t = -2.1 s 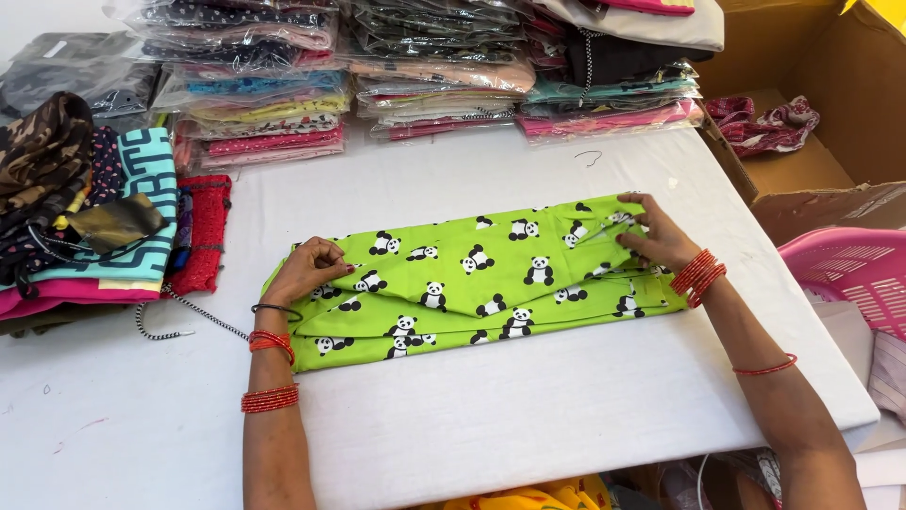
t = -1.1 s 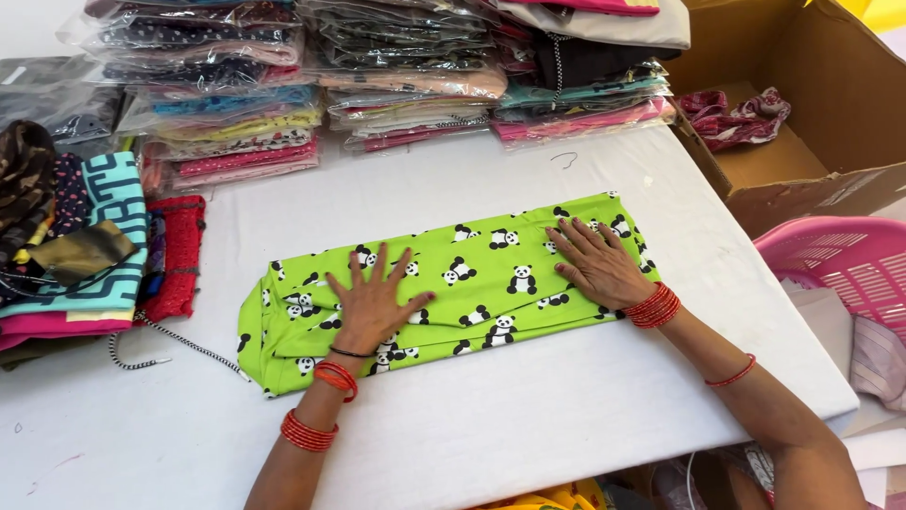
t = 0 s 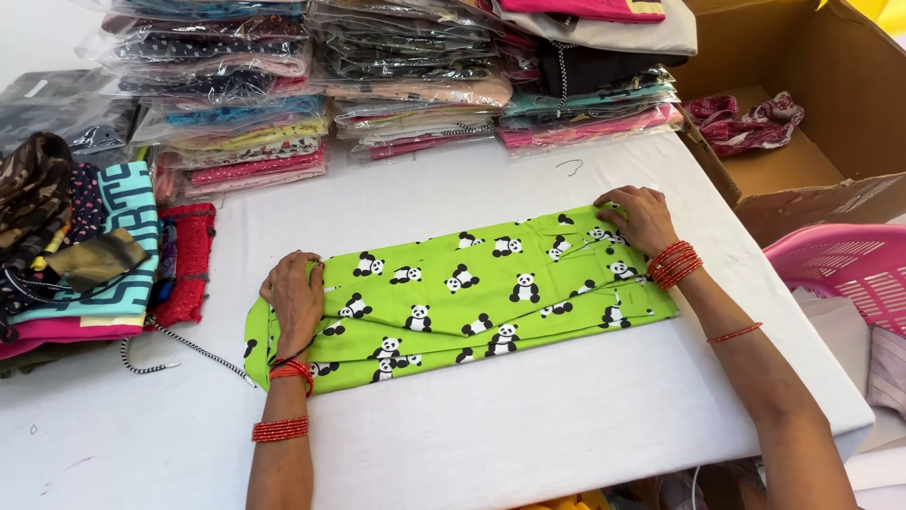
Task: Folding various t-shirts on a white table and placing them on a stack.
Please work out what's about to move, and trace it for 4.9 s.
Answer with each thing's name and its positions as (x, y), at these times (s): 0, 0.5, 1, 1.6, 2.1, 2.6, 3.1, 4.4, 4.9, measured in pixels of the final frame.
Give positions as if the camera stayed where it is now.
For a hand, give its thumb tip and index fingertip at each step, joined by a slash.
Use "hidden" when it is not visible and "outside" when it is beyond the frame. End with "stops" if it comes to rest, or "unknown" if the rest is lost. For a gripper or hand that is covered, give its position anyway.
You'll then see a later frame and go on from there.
green panda-print shirt: (459, 297) (459, 300) (458, 300) (458, 300) (455, 296) (459, 297) (459, 295) (421, 313) (420, 312)
left hand: (319, 267)/(316, 260) (313, 267)/(313, 263) (314, 264)/(309, 252) (353, 268)/(341, 246) (353, 268)/(340, 247) (330, 245)/(321, 225) (345, 244)/(358, 228) (497, 288)/(536, 289) (471, 318)/(492, 315)
right hand: (599, 213)/(600, 203) (599, 201)/(599, 197) (599, 208)/(589, 187) (593, 239)/(623, 204) (594, 249)/(642, 252) (593, 259)/(635, 251) (600, 258)/(622, 245) (516, 262)/(520, 235) (534, 252)/(537, 232)

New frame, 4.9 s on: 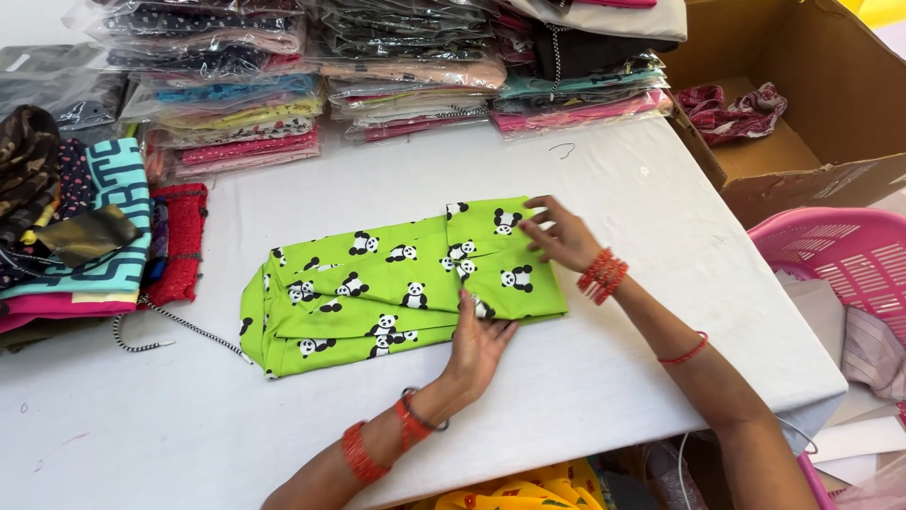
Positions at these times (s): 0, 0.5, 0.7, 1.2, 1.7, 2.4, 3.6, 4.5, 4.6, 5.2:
green panda-print shirt: (408, 288) (412, 287) (413, 287) (455, 275) (542, 264) (481, 268) (453, 267) (458, 275) stops
left hand: (458, 292)/(479, 292) (461, 285)/(453, 256) (488, 260)/(471, 229) (499, 260)/(479, 224) (565, 259)/(553, 222) (497, 251)/(515, 241) (308, 307)/(362, 302) (405, 256)/(394, 235) (397, 261)/(395, 236) (464, 241)/(446, 205)
right hand: (520, 229)/(523, 211) (527, 242)/(549, 233) (520, 247)/(546, 245) (564, 236)/(571, 224) (655, 221)/(663, 212) (504, 226)/(512, 205) (406, 252)/(417, 232) (520, 350)/(500, 274) (520, 353)/(499, 284) (488, 249)/(485, 206)

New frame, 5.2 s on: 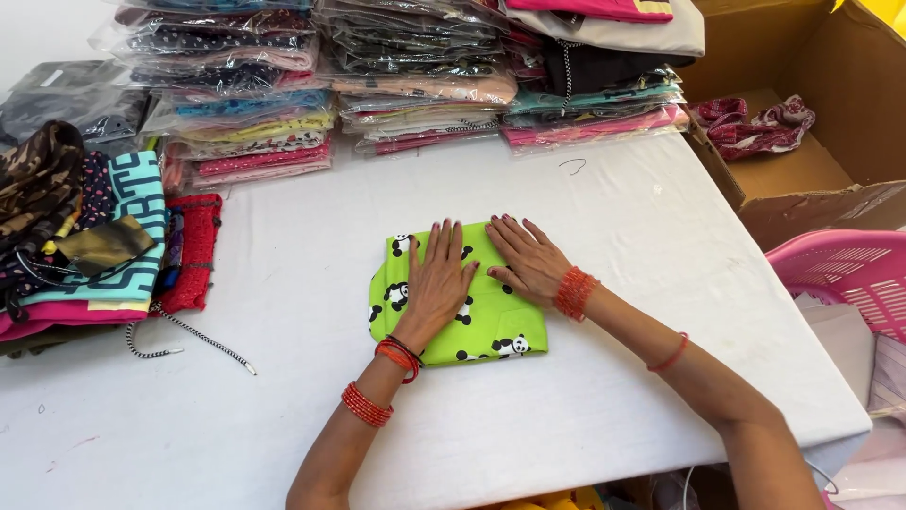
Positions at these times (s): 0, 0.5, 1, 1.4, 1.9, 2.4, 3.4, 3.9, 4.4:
green panda-print shirt: (460, 295) (460, 297) (458, 290) (409, 272) (471, 300) (477, 306) (477, 302) (485, 302) (488, 294)
left hand: (469, 261)/(451, 225) (454, 273)/(435, 251) (456, 331)/(449, 354) (460, 305)/(461, 294) (412, 301)/(406, 266) (430, 293)/(421, 250) (489, 290)/(488, 249) (405, 300)/(379, 277) (439, 291)/(405, 254)
right hand: (492, 270)/(490, 226) (501, 262)/(533, 243) (495, 274)/(500, 245) (490, 288)/(489, 274) (540, 323)/(512, 314) (527, 328)/(510, 291) (525, 302)/(532, 251) (564, 308)/(596, 262) (555, 318)/(566, 291)

